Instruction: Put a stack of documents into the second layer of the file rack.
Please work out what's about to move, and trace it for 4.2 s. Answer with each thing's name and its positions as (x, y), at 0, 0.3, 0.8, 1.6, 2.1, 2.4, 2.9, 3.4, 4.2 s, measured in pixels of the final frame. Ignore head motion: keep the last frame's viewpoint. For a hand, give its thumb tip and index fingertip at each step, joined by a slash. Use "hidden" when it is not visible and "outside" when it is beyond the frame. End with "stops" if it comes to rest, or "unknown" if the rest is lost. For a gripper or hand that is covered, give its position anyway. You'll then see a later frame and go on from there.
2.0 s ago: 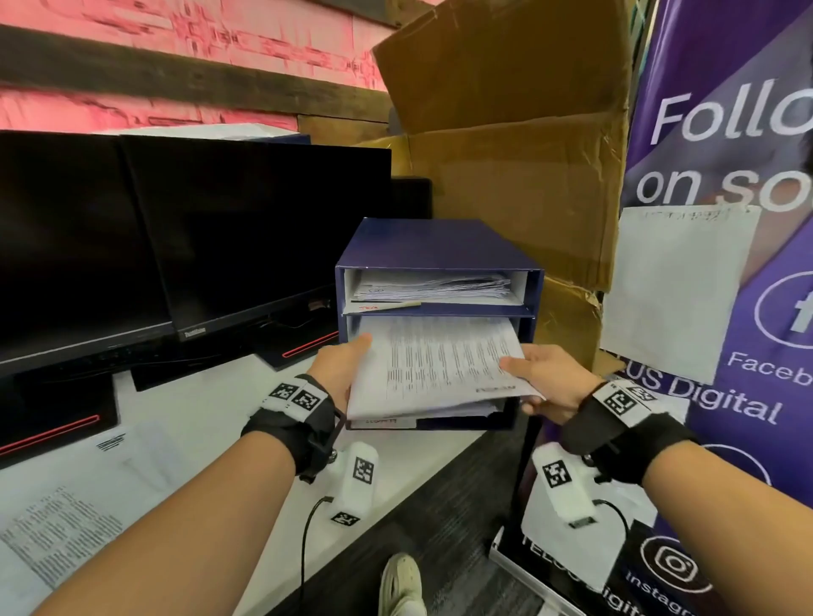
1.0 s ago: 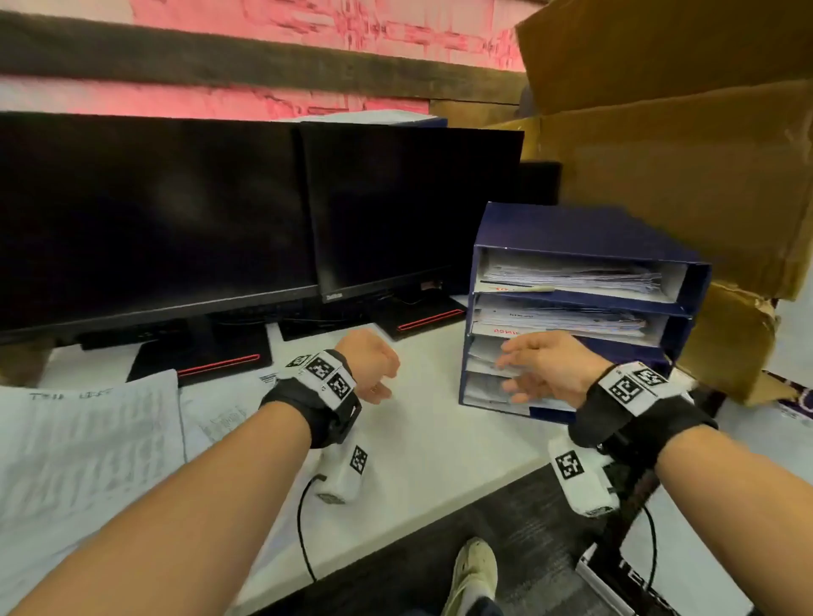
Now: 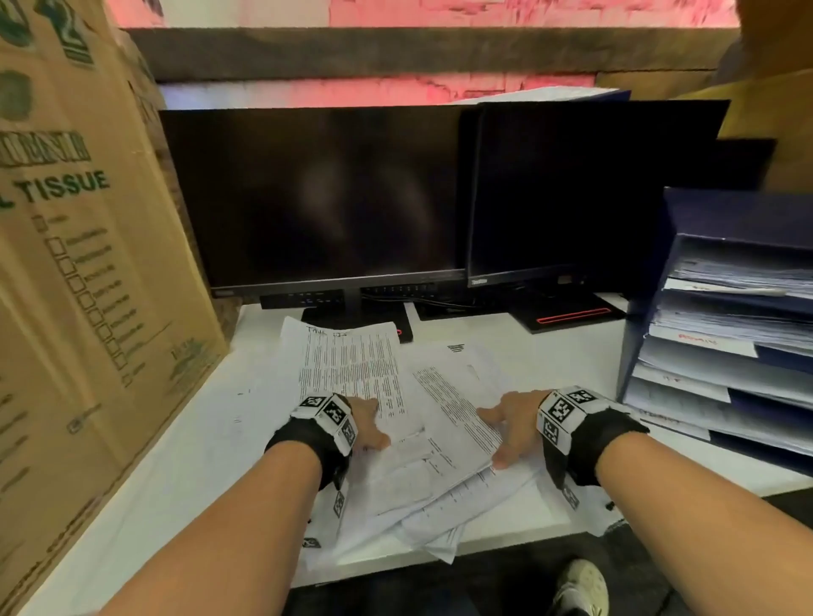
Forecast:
document stack headed TASK LIST: (349, 375) (436, 363) (450, 370) (454, 379) (454, 377) (446, 374) (546, 368) (528, 401) (543, 395)
left hand: (390, 435)/(373, 402) (478, 426)/(456, 395) (408, 406)/(377, 391) (403, 403)/(384, 395) (388, 388)/(378, 380) (378, 379)/(371, 377) (418, 381)/(404, 378) (410, 372)/(380, 360) (459, 321)/(460, 336)
right hand: (494, 459)/(482, 401) (588, 461)/(567, 405) (543, 407)/(561, 398) (514, 413)/(516, 390) (521, 413)/(514, 404) (504, 386)/(512, 378) (611, 342)/(602, 338) (585, 372)/(573, 362) (596, 376)/(584, 364)

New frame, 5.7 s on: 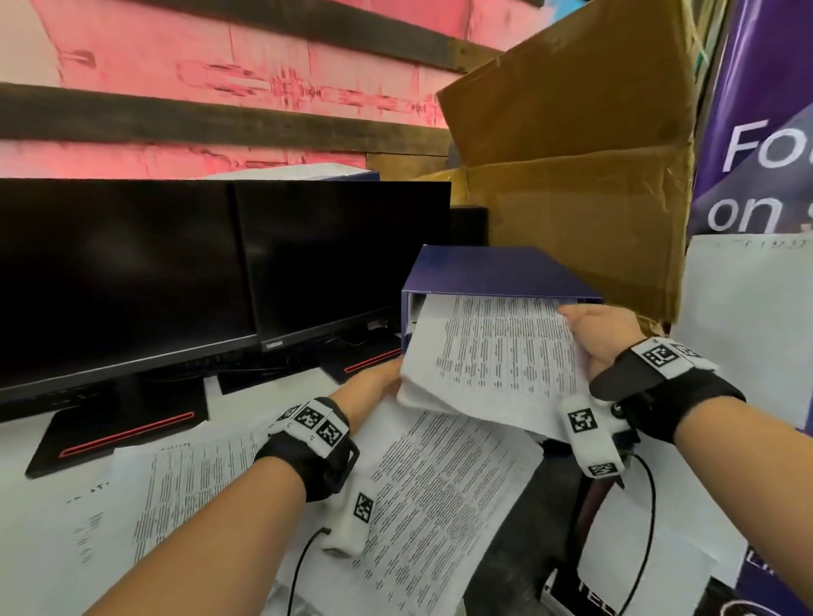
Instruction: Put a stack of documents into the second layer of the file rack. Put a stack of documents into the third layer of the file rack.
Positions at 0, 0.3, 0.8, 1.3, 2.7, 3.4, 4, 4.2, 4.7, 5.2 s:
document stack headed TASK LIST: (495, 356) (499, 360) (487, 314) (473, 309) (489, 308) (489, 308) (489, 308) (489, 308) hidden hidden
document stack headed HR: (426, 502) (440, 495) (444, 468) (431, 474) (505, 485) (494, 441) (478, 392) stops
document stack with red Security heading: (191, 489) (191, 489) (191, 489) (191, 489) (191, 489) (191, 489) (191, 489) (191, 489) (168, 512) (140, 522)
left hand: (408, 347)/(427, 356) (420, 356)/(424, 372) (420, 361)/(433, 377) (396, 400)/(418, 390) (423, 445)/(429, 453) (428, 439)/(426, 446) (418, 409)/(414, 414) (376, 416)/(381, 408) (244, 509)/(230, 500) (174, 552)/(132, 527)
right hand: (559, 316)/(552, 315) (562, 320)/(551, 316) (555, 313)/(547, 310) (545, 317)/(536, 304) (560, 407)/(558, 418) (565, 409)/(555, 411) (539, 408)/(539, 395) (491, 424)/(487, 420) (364, 469)/(395, 452) (324, 468)/(338, 466)

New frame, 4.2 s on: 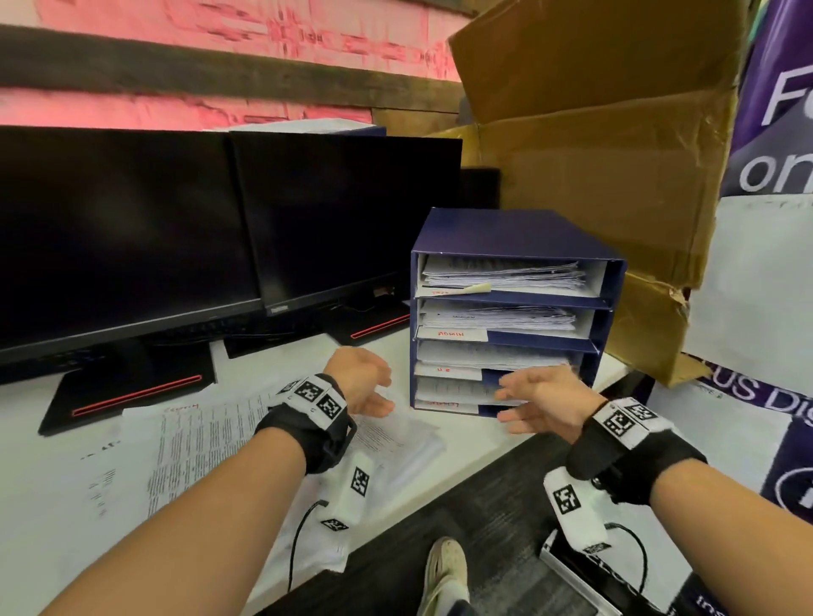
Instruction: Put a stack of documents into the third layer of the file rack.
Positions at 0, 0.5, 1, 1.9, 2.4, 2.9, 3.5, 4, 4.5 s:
document stack with red Security heading: (203, 451) (181, 467) (155, 477) (152, 468) (242, 418) (208, 431) (91, 422) (188, 379) (168, 358)
second document stack with red Security heading: hidden hidden hidden hidden hidden hidden hidden (209, 529) (243, 519)
printed sheets headed Math: hidden hidden hidden (121, 542) (161, 484) (142, 490) (133, 500) (181, 427) hidden
left hand: (386, 380)/(392, 373) (255, 468)/(241, 459) (188, 507)/(147, 482) (158, 501)/(131, 496) (153, 506)/(95, 486) (84, 484)/(32, 471) (82, 400)/(96, 390) (139, 442)/(153, 440) (198, 445)/(195, 460)
right hand: (503, 390)/(499, 386) (374, 431)/(404, 416) (334, 430)/(347, 429) (300, 428)/(301, 423) (371, 393)/(369, 390) (346, 395)/(341, 392) (322, 356)/(315, 354) (358, 347)/(353, 344) (343, 359)/(333, 348)

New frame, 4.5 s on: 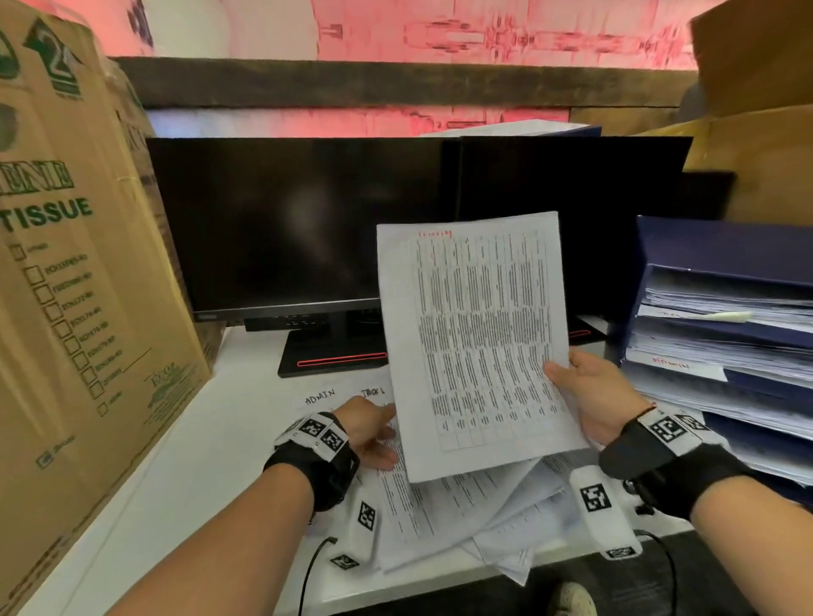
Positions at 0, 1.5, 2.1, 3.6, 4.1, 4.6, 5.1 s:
document stack with red Security heading: (480, 343) (557, 384) (593, 392) (536, 444) (519, 337) (525, 319) (521, 359)
second document stack with red Security heading: (438, 495) (403, 391) (432, 381) (422, 506) (409, 310) (521, 172) hidden
left hand: (399, 416)/(391, 428) (353, 381)/(360, 366) (384, 371)/(394, 356) (481, 339)/(464, 362) (430, 324)/(429, 352) (446, 275)/(437, 250) (446, 334)/(446, 319)
right hand: (544, 367)/(532, 353) (623, 405)/(617, 402) (681, 411)/(664, 405) (586, 359)/(578, 355) (611, 343)/(602, 336) (587, 351)/(588, 320) (591, 372)/(580, 348)

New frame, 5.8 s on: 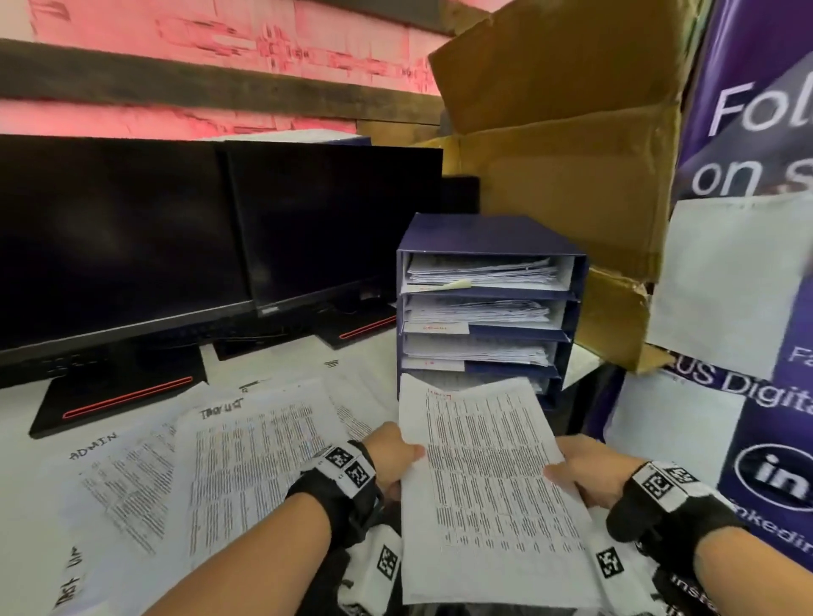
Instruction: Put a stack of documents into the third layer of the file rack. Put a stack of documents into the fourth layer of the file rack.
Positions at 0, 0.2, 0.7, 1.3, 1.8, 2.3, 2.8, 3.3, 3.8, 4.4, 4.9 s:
document stack with red Security heading: (489, 483) (500, 464) (491, 430) (475, 389) (469, 385) (469, 385) hidden hidden hidden hidden hidden
second document stack headed TASK LIST: (254, 470) (254, 470) (254, 470) (254, 470) (254, 470) (239, 472) (217, 459) (253, 428) (248, 434) (252, 436) (237, 360)
document stack headed ADMIN: (127, 489) (127, 489) (127, 489) (127, 489) (127, 489) (127, 489) (127, 489) (168, 489) (153, 494) (136, 470) (162, 419)
left hand: (421, 447)/(420, 449) (431, 428)/(430, 435) (435, 414)/(431, 424) (431, 387)/(420, 389) (292, 410)/(290, 418) (212, 463)/(175, 458) (203, 442)/(197, 446) (128, 461)/(75, 476) (49, 433)/(71, 414) (14, 413)/(32, 407) (73, 346)/(92, 351)
right hand: (537, 480)/(521, 469) (555, 451)/(541, 444) (545, 403)/(539, 405) (534, 395)/(531, 385) (420, 411)/(415, 415) (326, 428)/(335, 427) (315, 442)/(328, 416) (351, 414)/(348, 411) (347, 419)/(340, 412) (349, 421)/(343, 415) (339, 368)/(333, 359)

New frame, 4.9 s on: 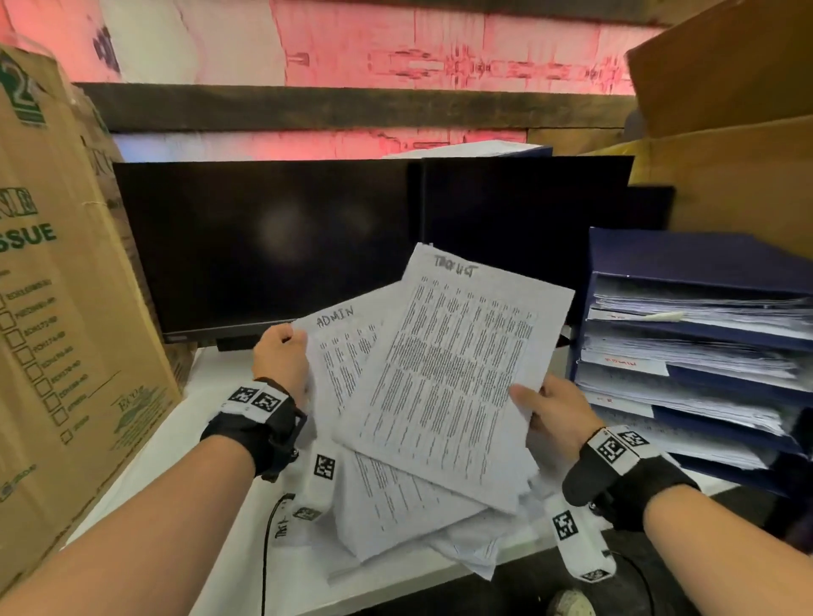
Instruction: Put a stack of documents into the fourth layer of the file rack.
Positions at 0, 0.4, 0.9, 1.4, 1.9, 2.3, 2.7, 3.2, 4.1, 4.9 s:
second document stack headed TASK LIST: (455, 375) (517, 423) (606, 484) (691, 575) (738, 602) (755, 586) (763, 553) (747, 552) (758, 415) (772, 340)
document stack headed ADMIN: (356, 406) (488, 571) (525, 604) (541, 563) (561, 578) (574, 582) (600, 560) (603, 572) (608, 514) (666, 496)
left hand: (299, 332)/(312, 338) (414, 371)/(426, 386) (477, 435)/(487, 444) (543, 482)/(552, 490) (543, 482)/(538, 490) (547, 457)/(549, 468) (614, 442)/(617, 455) (609, 442)/(610, 456) (587, 380)/(591, 358) (627, 326)/(635, 351)
right hand: (509, 389)/(501, 377) (552, 416)/(546, 404) (636, 477)/(622, 470) (738, 576)/(714, 552) (786, 569)/(777, 586) (791, 542)/(780, 557) (804, 529)/(797, 548) (801, 537)/(800, 559) outside outside/(807, 401)

